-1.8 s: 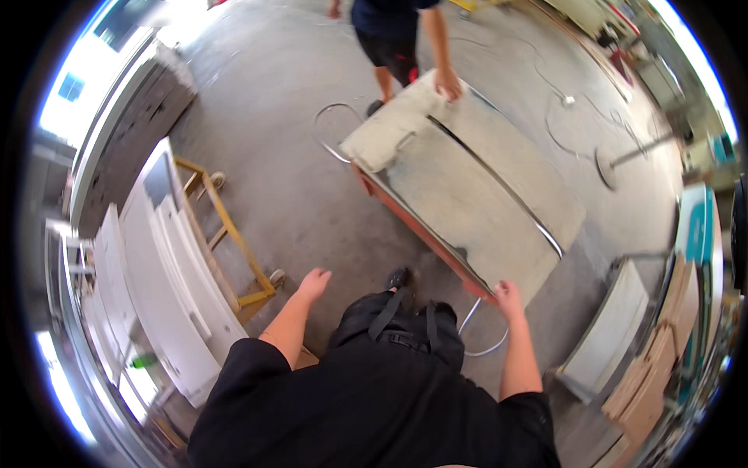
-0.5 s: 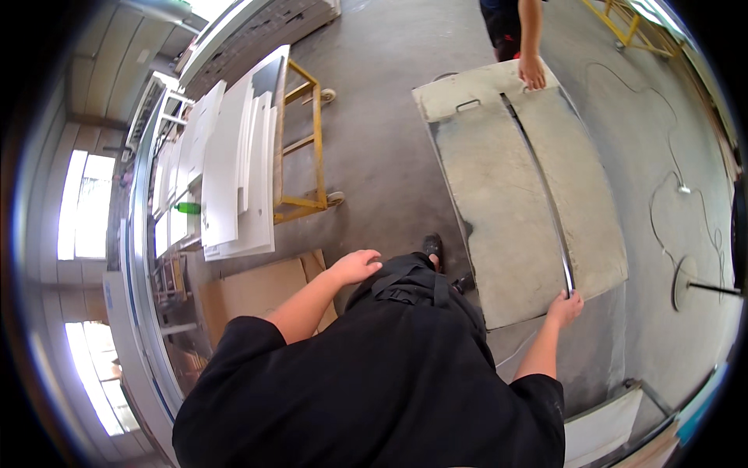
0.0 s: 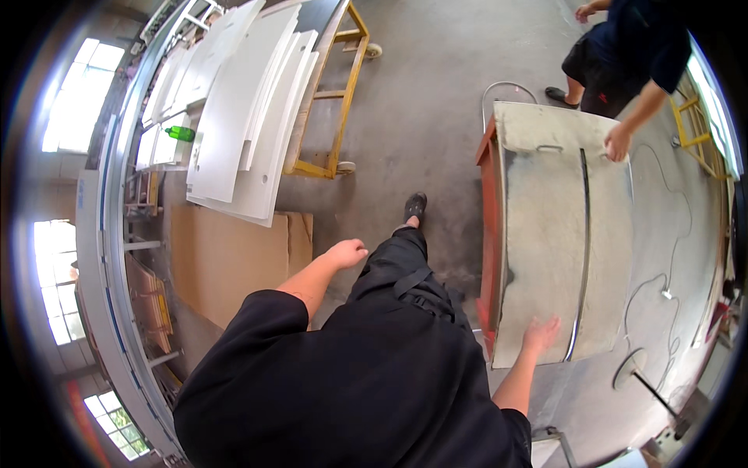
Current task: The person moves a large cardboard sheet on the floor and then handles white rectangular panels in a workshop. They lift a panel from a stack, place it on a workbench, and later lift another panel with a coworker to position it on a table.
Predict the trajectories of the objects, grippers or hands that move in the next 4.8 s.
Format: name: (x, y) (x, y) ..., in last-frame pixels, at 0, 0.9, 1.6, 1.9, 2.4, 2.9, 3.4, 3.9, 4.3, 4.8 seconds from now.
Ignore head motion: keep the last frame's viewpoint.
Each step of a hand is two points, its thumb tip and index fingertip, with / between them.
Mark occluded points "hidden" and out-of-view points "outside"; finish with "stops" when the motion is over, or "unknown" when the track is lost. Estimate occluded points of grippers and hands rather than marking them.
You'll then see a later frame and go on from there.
orange wheeled machine with beige top: (559, 234) (553, 157) (545, 141) (557, 125) (582, 151) (593, 158) (593, 158) (591, 171) (607, 169) (594, 140)
white edge banding strip: (503, 83) (503, 83) (496, 83) (478, 8) outside (517, 44) (678, 129) outside (680, 167) (648, 158)
left hand: (366, 252)/(362, 250) (453, 114)/(452, 111) (477, 115)/(472, 115) (422, 34)/(422, 32) outside (537, 117)/(548, 131) (462, 198)/(466, 199) unknown
right hand: (536, 320)/(557, 316) (542, 97)/(553, 92) (540, 90)/(549, 94) (536, 89)/(542, 88) (485, 94)/(491, 97) (461, 167)/(474, 160) (661, 185)/(650, 156) (595, 300)/(592, 302) (603, 258)/(608, 284) (605, 212)/(608, 227)

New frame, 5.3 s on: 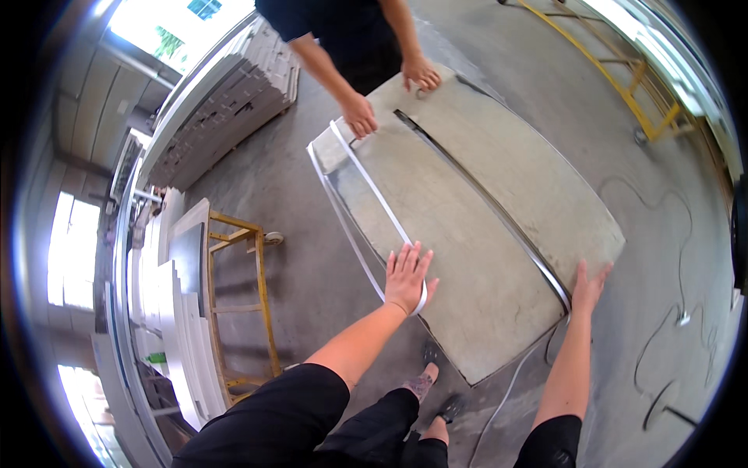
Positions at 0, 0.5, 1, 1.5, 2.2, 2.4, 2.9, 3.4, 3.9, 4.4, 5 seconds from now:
orange wheeled machine with beige top: (473, 216) (471, 210) (480, 218) (482, 227) (493, 264) (492, 272) (491, 331) (496, 312) (500, 273) (502, 273) (504, 269)
white edge banding strip: (392, 222) (395, 224) (405, 239) (408, 252) (435, 298) (432, 308) (400, 413) (426, 406) (467, 387) (478, 386) (474, 375)
left hand: (433, 280)/(430, 250) (435, 276)/(431, 250) (439, 286)/(436, 257) (439, 297)/(437, 269) (447, 319)/(450, 295) (451, 338)/(452, 318) (461, 412)/(471, 396) (491, 399)/(499, 382) (530, 369)/(534, 350) (538, 360)/(542, 341) (536, 355)/(537, 337)
right hand: (585, 263)/(612, 265) (582, 264)/(609, 264) (582, 272)/(609, 271) (582, 286)/(609, 288) (591, 308)/(616, 310) (587, 322)/(611, 323) (575, 370)/(599, 366) (590, 330)/(613, 320) (613, 273)/(630, 259) (612, 257)/(629, 242) (596, 283)/(610, 264)

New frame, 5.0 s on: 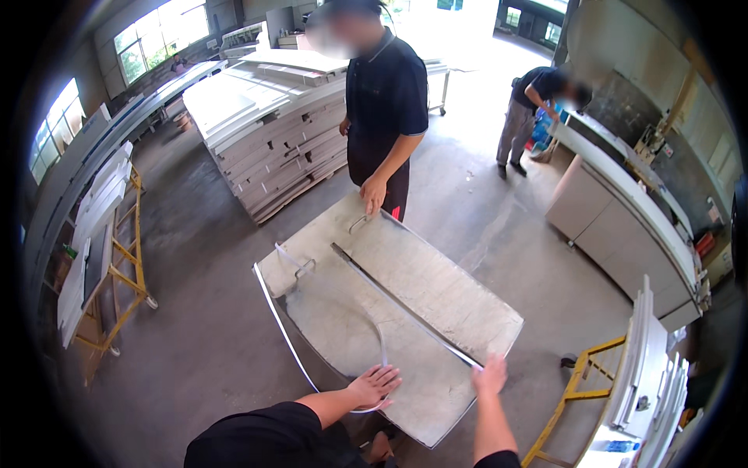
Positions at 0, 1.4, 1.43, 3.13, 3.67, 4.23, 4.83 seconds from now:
orange wheeled machine with beige top: (392, 316) (468, 318) stops
white edge banding strip: (318, 388) (230, 277) stops
left hand: (390, 402)/(397, 380) (203, 274)/(211, 282) (212, 280)/(219, 287) (125, 53)/(133, 24) (138, 44)/(145, 3) (148, 315)/(151, 312) (135, 272)/(138, 277)
right hand: (475, 368)/(495, 355) (315, 48)/(331, 49) (310, 48)/(327, 47) (292, 280)/(305, 282) (307, 318)/(319, 320) (229, 294)/(239, 300) (162, 209)/(167, 210)

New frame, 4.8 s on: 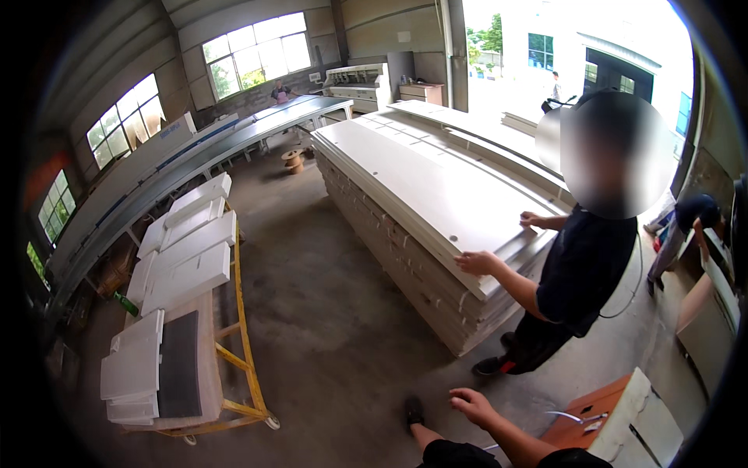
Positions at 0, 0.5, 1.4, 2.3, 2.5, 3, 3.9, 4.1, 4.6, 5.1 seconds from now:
long white panels with hinge holes: (421, 181) (421, 181) (421, 181) (356, 148) (356, 158) (343, 133) (339, 130) (338, 131) (333, 130) (323, 134)
left hand: (351, 439)/(350, 437) (311, 366)/(311, 368) (319, 218)/(318, 222) (292, 154)/(292, 156) (321, 128)/(322, 128) (347, 128)/(351, 127) (344, 128)/(347, 128) (342, 129)/(345, 130) (334, 131)/(336, 134) (322, 133)/(324, 138)
right hand: (451, 401)/(449, 393) (397, 246)/(398, 241) (429, 177)/(439, 173) (387, 141)/(390, 145) (388, 146)/(393, 147) (319, 150)/(323, 150) (313, 138)/(314, 143) (311, 141)/(312, 146) (302, 144)/(306, 148) (290, 149)/(292, 153)

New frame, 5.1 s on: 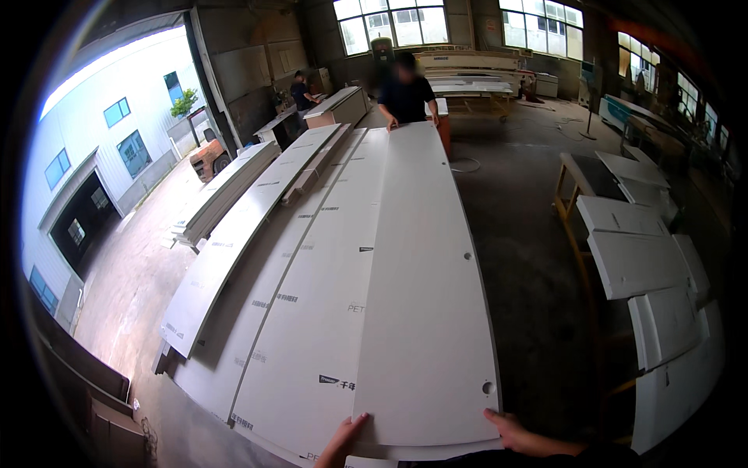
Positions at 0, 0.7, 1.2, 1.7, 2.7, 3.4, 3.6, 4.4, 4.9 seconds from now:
long white panels with hinge holes: (421, 263) (464, 242) (458, 236) (451, 230) (452, 184) (456, 156) (452, 144) (470, 116) (457, 112)
left hand: (365, 415)/(368, 421) (429, 394)/(430, 405) (430, 382)/(435, 394) (424, 366)/(424, 379) (443, 304)/(444, 317) (478, 231)/(483, 243) (476, 216)/(480, 228) (488, 158)/(489, 168) (496, 139)/(498, 147)
right hand: (486, 413)/(480, 416) (542, 375)/(538, 379) (546, 357)/(542, 360) (538, 346)/(535, 350) (539, 276)/(534, 286) (542, 209)/(541, 216) (535, 188)/(534, 198) (522, 145)/(523, 154) (516, 132)/(516, 138)

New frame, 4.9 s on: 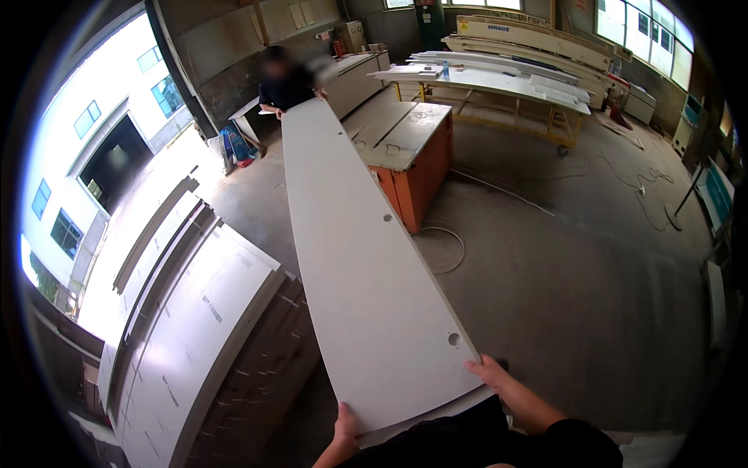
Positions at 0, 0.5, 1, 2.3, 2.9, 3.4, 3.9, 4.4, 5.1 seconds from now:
long white panels with hinge holes: (345, 234) (432, 173) (469, 157) (543, 175) (554, 173) (563, 173) (566, 174) (567, 170) (562, 174)
left hand: (340, 401)/(355, 402) (463, 315)/(472, 317) (535, 249)/(537, 256) (609, 238)/(608, 248) (620, 233)/(618, 246) (623, 235)/(620, 247) (621, 244)/(619, 248) (624, 235)/(620, 238) (612, 241)/(609, 244)
right hand: (466, 362)/(466, 361) (547, 247)/(538, 257) (564, 202)/(563, 213) (606, 191)/(606, 200) (613, 187)/(614, 194) (615, 190)/(614, 198) stops

